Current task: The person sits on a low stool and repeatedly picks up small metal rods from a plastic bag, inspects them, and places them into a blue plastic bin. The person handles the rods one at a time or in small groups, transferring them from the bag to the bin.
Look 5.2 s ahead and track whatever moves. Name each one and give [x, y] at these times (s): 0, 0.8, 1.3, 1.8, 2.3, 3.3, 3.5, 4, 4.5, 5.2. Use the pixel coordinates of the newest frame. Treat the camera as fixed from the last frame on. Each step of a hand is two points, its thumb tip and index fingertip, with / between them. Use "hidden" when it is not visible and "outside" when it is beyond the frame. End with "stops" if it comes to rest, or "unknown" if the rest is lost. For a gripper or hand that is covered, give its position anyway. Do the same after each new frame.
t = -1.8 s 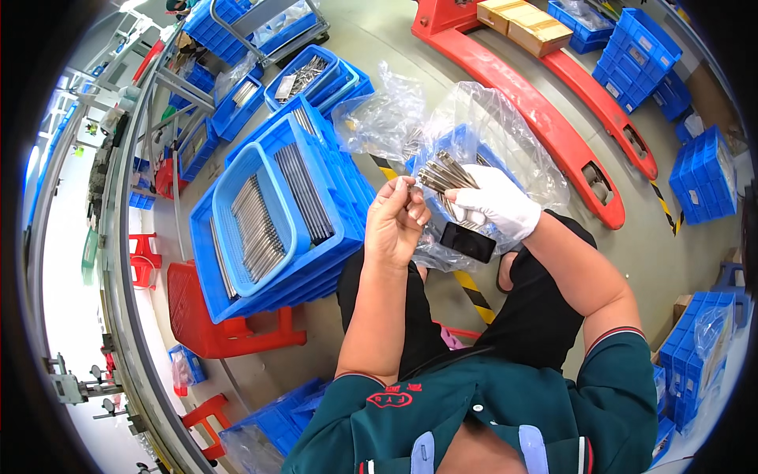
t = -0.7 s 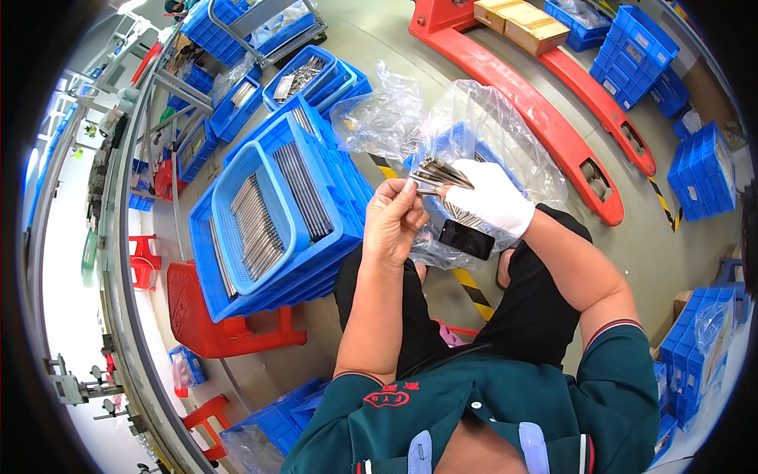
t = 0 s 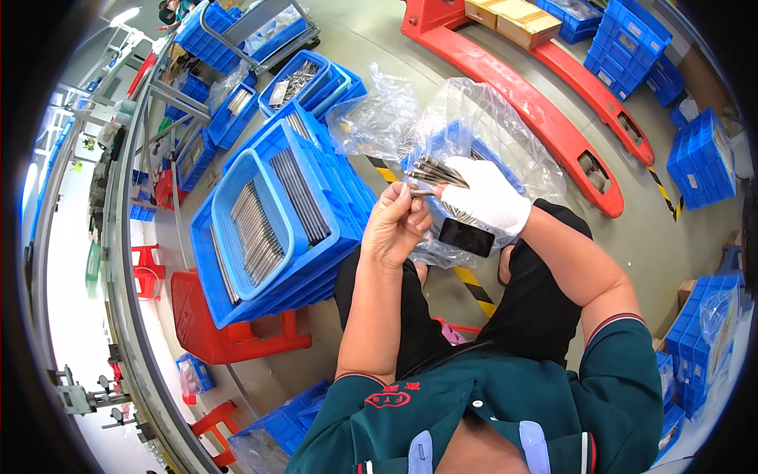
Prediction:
bundle of metal rods: [441, 184] [438, 190] [440, 191] [435, 191] [436, 191] [436, 192] [437, 193] [436, 191] [433, 201] [434, 201]
right hand: [441, 189]/[446, 186] [443, 200]/[441, 194] [442, 203]/[447, 206] [437, 202]/[445, 202] [437, 206]/[444, 200] [439, 205]/[452, 199] [439, 206]/[451, 199] [436, 197]/[443, 201] [434, 211]/[442, 216] [434, 213]/[433, 205]

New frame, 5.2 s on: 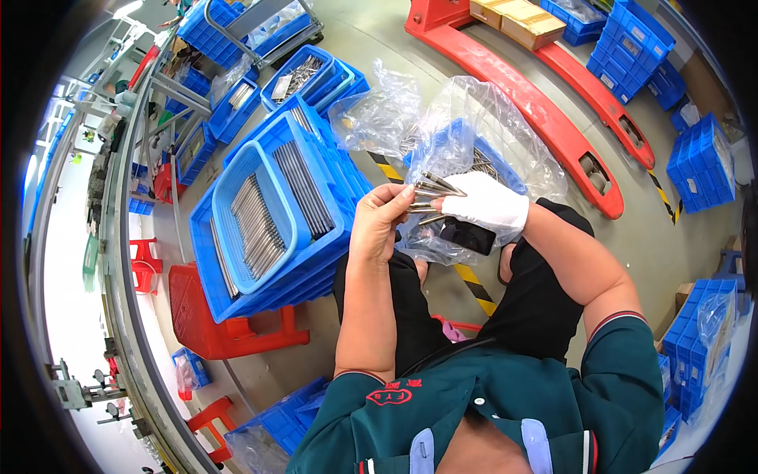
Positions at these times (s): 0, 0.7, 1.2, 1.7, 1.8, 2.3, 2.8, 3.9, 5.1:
right hand: [438, 208]/[437, 201] [440, 207]/[445, 204] [441, 211]/[441, 207] [438, 206]/[451, 214] [437, 209]/[450, 218] [437, 216]/[453, 224] [436, 209]/[448, 218] [439, 207]/[448, 220] [441, 205]/[444, 212]

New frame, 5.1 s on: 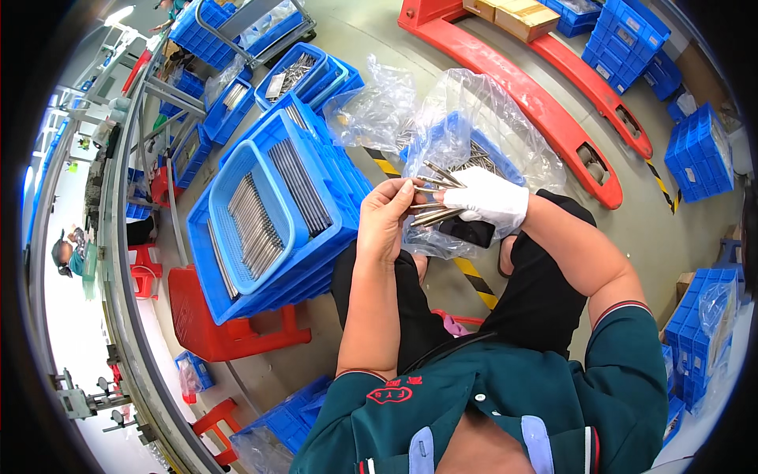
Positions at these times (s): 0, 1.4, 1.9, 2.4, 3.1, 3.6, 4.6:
bundle of metal rods: [438, 198] [439, 199] [444, 224] [448, 374] [444, 374] [443, 368] [438, 344]
left hand: [409, 185]/[416, 183] [415, 184]/[414, 188] [423, 215]/[417, 217] [426, 383]/[416, 378] [429, 376]/[424, 369] [440, 371]/[433, 370] [400, 323]/[411, 322]
right hand: [439, 199]/[442, 206] [438, 200]/[445, 203] [442, 232]/[448, 235] [451, 380]/[465, 374] [444, 380]/[461, 373] [443, 377]/[457, 372] [434, 348]/[454, 353]

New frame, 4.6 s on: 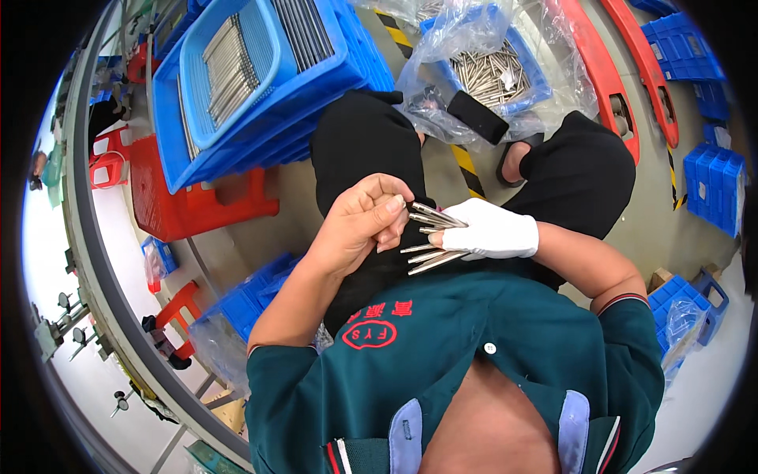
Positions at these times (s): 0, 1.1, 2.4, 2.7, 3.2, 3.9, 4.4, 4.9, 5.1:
bundle of metal rods: [438, 235] [473, 110] [455, 112] [462, 98] [456, 103] [457, 104] [457, 114] [452, 142] [456, 150]
left hand: [398, 196]/[410, 198] [433, 61]/[444, 68] [424, 77]/[429, 84] [424, 77]/[430, 83] [427, 76]/[427, 81] [439, 84]/[439, 79] [445, 95]/[439, 98] [405, 99]/[408, 102] [429, 106]/[434, 100]
right hand: [432, 240]/[451, 251] [468, 111]/[467, 121] [460, 126]/[453, 131] [463, 105]/[474, 122] [456, 102]/[465, 131] [454, 100]/[469, 130] [457, 114]/[465, 132] [455, 148]/[467, 160] [456, 153]/[468, 162]

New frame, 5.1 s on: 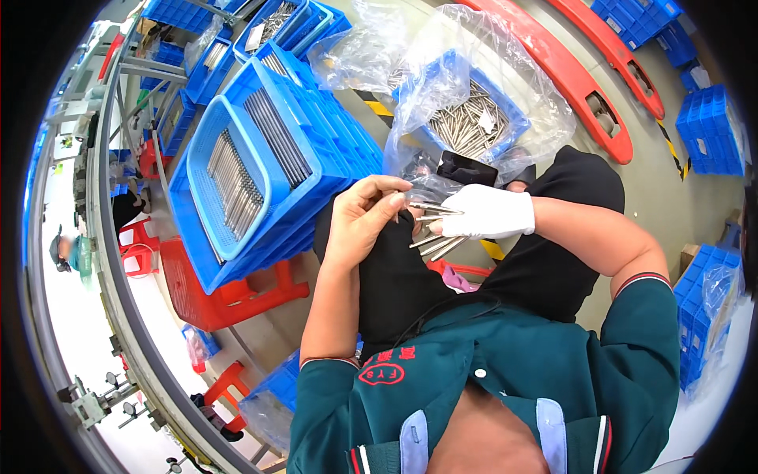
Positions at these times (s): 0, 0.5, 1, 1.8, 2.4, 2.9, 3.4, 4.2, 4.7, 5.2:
bundle of metal rods: [438, 226] [438, 230] [435, 228] [436, 212] [439, 190] [430, 190] [443, 133] [432, 158] [429, 193] [414, 142]
left hand: [401, 199]/[405, 189] [416, 214]/[418, 201] [399, 213]/[416, 198] [407, 188]/[416, 178] [367, 159]/[374, 169] [419, 130]/[434, 148] [405, 133]/[430, 117] [392, 124]/[392, 133] [413, 135]/[406, 137] [349, 126]/[365, 129]
right hand: [436, 232]/[454, 231] [435, 235]/[457, 234] [432, 235]/[450, 227] [433, 218]/[449, 218] [440, 198]/[448, 209] [426, 212]/[435, 227] [425, 119]/[421, 118] [426, 129]/[421, 143] [420, 177]/[417, 200] [422, 150]/[425, 165]

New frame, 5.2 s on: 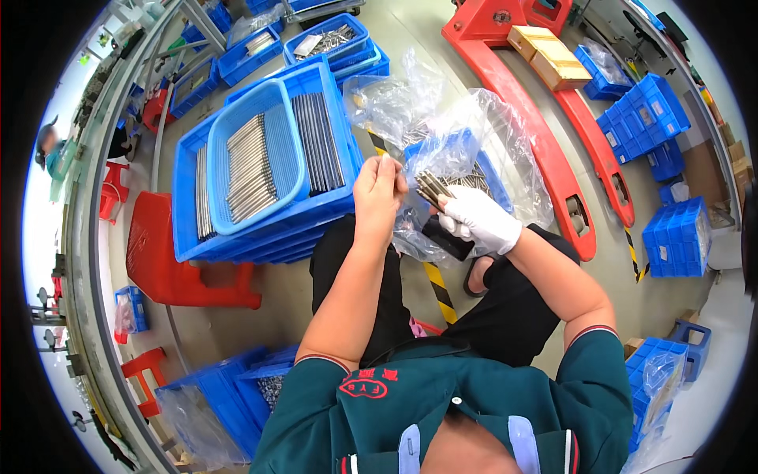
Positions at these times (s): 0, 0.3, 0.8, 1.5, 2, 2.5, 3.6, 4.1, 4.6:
bundle of metal rods: [436, 193] [449, 182] [444, 189] [458, 182] [457, 185] [459, 183] [458, 184] [447, 193] [448, 193]
left hand: [389, 160]/[399, 169] [406, 173]/[422, 178] [397, 167]/[413, 171] [409, 176]/[424, 179] [420, 183]/[431, 183] [420, 189]/[428, 182] [408, 174]/[412, 174] [428, 190]/[428, 190] [416, 178]/[419, 182]
right hand: [441, 201]/[437, 215] [453, 194]/[445, 199] [448, 198]/[452, 211] [457, 185]/[458, 196] [459, 191]/[462, 194] [461, 190]/[465, 192] [459, 191]/[457, 194] [450, 203]/[452, 201] [449, 201]/[452, 205]

